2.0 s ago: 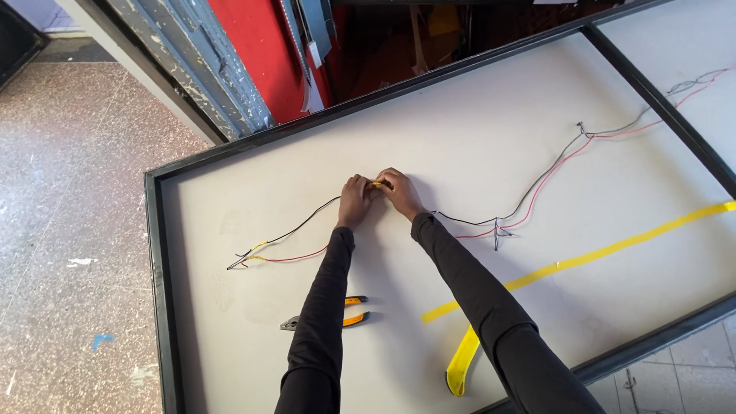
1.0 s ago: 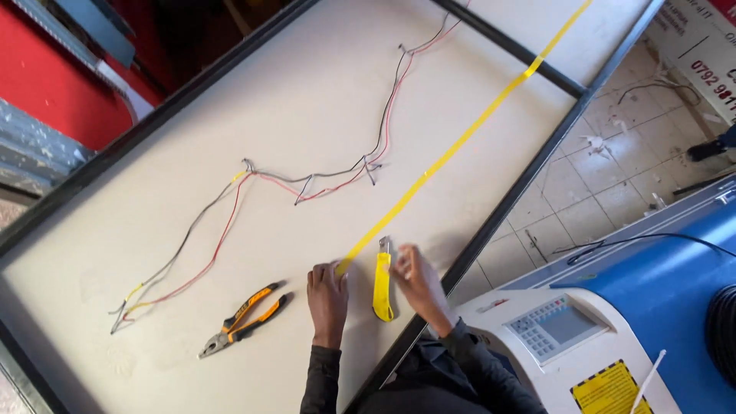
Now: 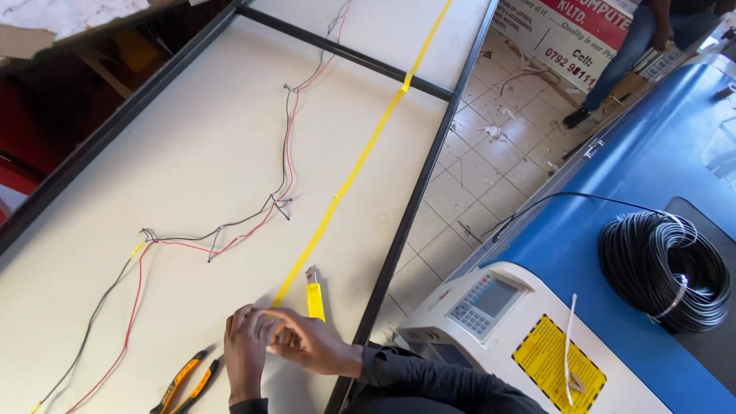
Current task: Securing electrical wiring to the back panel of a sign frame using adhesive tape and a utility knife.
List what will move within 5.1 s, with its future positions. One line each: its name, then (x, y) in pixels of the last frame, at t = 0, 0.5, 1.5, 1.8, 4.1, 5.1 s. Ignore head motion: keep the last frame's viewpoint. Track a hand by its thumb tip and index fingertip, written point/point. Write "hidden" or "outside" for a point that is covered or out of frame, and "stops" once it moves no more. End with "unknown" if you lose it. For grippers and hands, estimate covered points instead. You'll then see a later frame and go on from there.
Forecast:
short piece of yellow tape: (284, 290) (284, 290) (284, 290) (284, 290) (284, 290) (293, 264)
left hand: (263, 328)/(260, 307) (270, 319)/(263, 319) (270, 321)/(267, 313) (263, 322)/(266, 320) (238, 283)/(236, 284) (277, 271)/(275, 270)
right hand: (270, 351)/(262, 311) (301, 325)/(294, 295) outside outside (393, 285)/(385, 284) (316, 334)/(310, 332)

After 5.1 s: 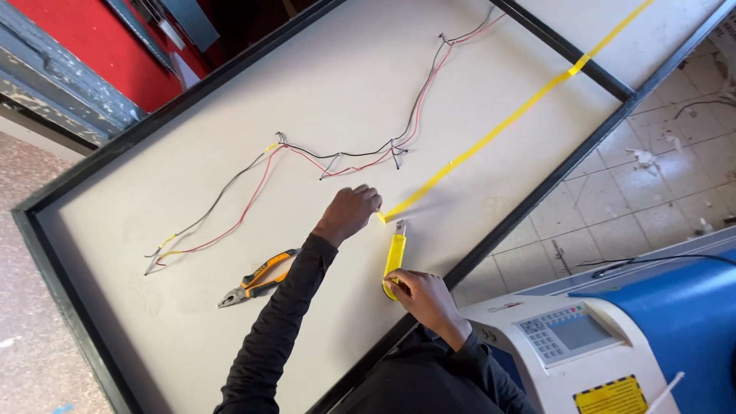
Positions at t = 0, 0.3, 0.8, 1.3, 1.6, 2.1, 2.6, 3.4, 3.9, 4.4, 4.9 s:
short piece of yellow tape: (389, 214) (395, 183) (333, 262) (291, 157) (302, 143) (306, 131) (312, 122) (298, 147) (296, 143) (294, 153) (293, 144)
left hand: (375, 213)/(373, 212) (375, 175)/(369, 174) (331, 262)/(331, 260) (282, 160)/(286, 151) (285, 149)/(287, 148) (287, 144)/(289, 143) (291, 149)/(287, 146) (284, 139)/(286, 135) (288, 150)/(283, 144) (282, 145)/(281, 143) (281, 135)/(281, 134)
right hand: (394, 282)/(389, 277) (429, 256)/(423, 247) (335, 266)/(335, 267) (289, 155)/(304, 152) (299, 135)/(310, 152) (309, 121)/(299, 143) (318, 108)/(305, 131) (298, 135)/(295, 143) (293, 130)/(288, 136) (296, 140)/(297, 142) (285, 134)/(290, 134)

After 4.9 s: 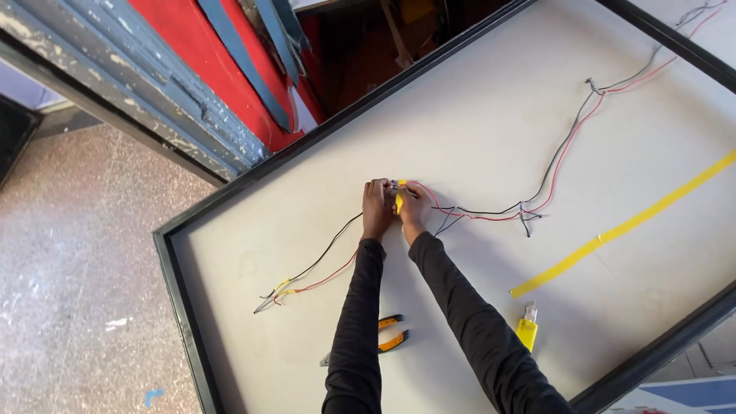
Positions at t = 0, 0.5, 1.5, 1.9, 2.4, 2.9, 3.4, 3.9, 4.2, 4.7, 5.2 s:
short piece of yellow tape: (400, 197) (401, 198) (398, 201) (394, 202) (403, 198) (400, 197) (400, 178) (400, 165) (400, 164) (395, 174) (392, 180)
left hand: (390, 187)/(390, 186) (394, 186)/(392, 185) (393, 184)/(397, 183) (389, 185)/(395, 185) (397, 175)/(403, 173) (394, 174)/(399, 172) (392, 178)/(398, 176) (397, 178)/(392, 166) (397, 176)/(400, 173) (392, 178)/(397, 176) (390, 173)/(396, 179)
right hand: (393, 185)/(397, 186) (390, 188)/(395, 185) (392, 184)/(392, 188) (392, 191)/(402, 192) (426, 213)/(421, 199) (408, 186)/(399, 181) (404, 179)/(400, 174) (398, 159)/(397, 159) (394, 159)/(398, 159) (398, 168)/(400, 154) (395, 178)/(393, 176)

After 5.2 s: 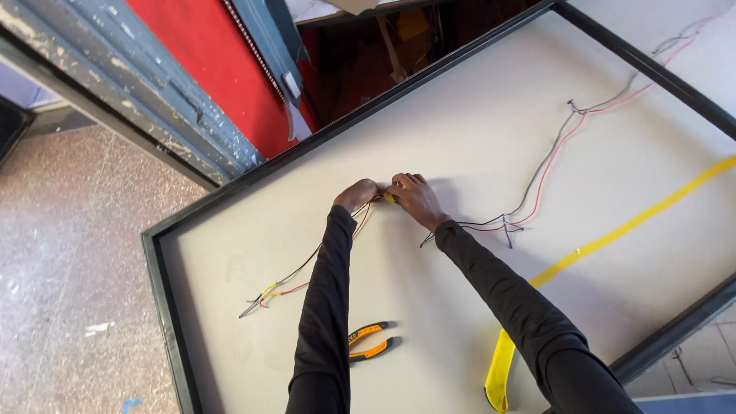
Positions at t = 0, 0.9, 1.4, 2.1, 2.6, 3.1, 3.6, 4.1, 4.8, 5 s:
short piece of yellow tape: (389, 197) (394, 185) (400, 182) (393, 176) (396, 180) (391, 190) (388, 196) (400, 187) (396, 179) (394, 180)
left hand: (387, 189)/(392, 195) (388, 183)/(392, 184) (391, 188)/(395, 187) (393, 191)/(393, 179) (390, 199)/(394, 188) (380, 195)/(390, 196) (377, 198)/(386, 197) (391, 189)/(396, 188) (392, 187)/(394, 185) (393, 188)/(387, 181)
right hand: (391, 194)/(390, 192) (398, 170)/(402, 185) (393, 175)/(398, 175) (385, 161)/(384, 161) (397, 158)/(419, 133) (399, 182)/(394, 180) (393, 196)/(391, 195) (396, 187)/(399, 186) (396, 175)/(396, 178) (393, 178)/(395, 179)

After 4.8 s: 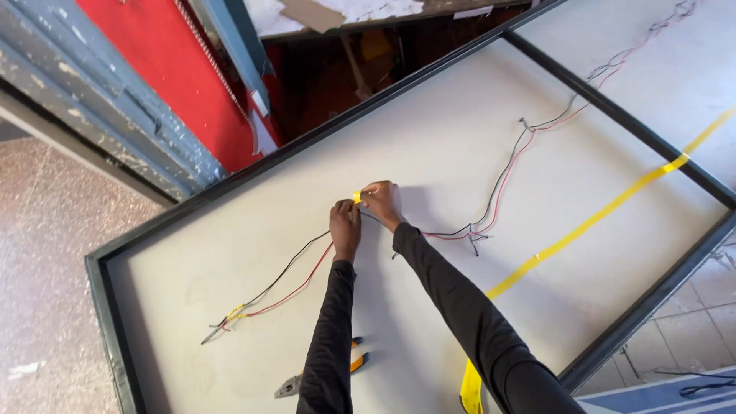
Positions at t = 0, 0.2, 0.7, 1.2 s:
short piece of yellow tape: (358, 198) (356, 199) (359, 196) (346, 210)
red and black wiring: (359, 209) (357, 210) (357, 209) (344, 210)

